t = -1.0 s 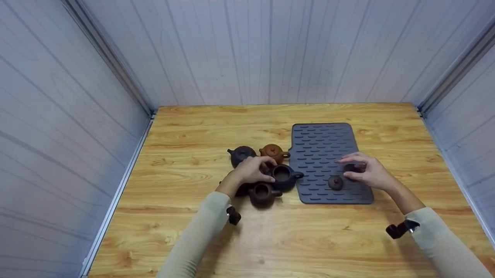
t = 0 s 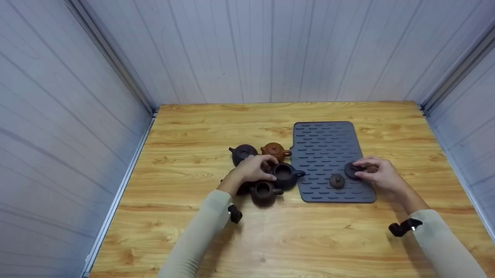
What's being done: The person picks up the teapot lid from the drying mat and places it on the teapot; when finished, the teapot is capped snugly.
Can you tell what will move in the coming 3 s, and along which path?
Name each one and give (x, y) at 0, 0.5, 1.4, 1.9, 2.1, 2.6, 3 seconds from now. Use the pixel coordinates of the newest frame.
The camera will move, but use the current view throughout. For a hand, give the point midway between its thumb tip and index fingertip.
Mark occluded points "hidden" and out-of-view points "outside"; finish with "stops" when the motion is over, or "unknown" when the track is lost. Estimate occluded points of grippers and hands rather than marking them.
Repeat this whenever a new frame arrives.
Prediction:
dark gray teapot lid: (354, 171) (354, 170) (348, 168) (338, 168) (333, 168) (323, 168) (313, 168)
right hand: (351, 167) (352, 167) (346, 165) (336, 166) (332, 166) (321, 166) (311, 166)

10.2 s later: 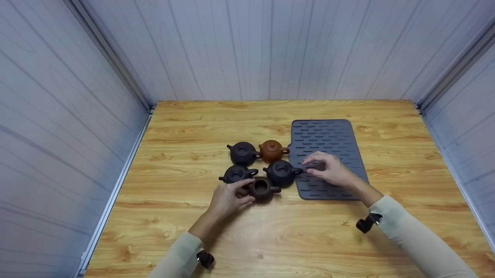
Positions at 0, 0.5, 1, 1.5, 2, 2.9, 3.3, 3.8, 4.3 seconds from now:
small brown teapot lid: hidden (334, 179) (334, 179) (334, 178) (334, 178) (332, 177) (327, 177) (319, 175) (309, 174)
right hand: (302, 167) (322, 168) (330, 174) (330, 176) (331, 176) (328, 175) (324, 175) (316, 174) (304, 172)

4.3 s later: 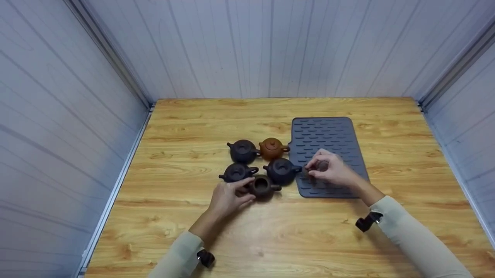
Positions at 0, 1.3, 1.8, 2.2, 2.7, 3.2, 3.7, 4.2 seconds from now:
small brown teapot lid: (309, 171) (270, 176) (264, 179) (262, 183) stops
right hand: (304, 170) (266, 173) (261, 177) (258, 179) (258, 181) (258, 182) (258, 182) (262, 179)

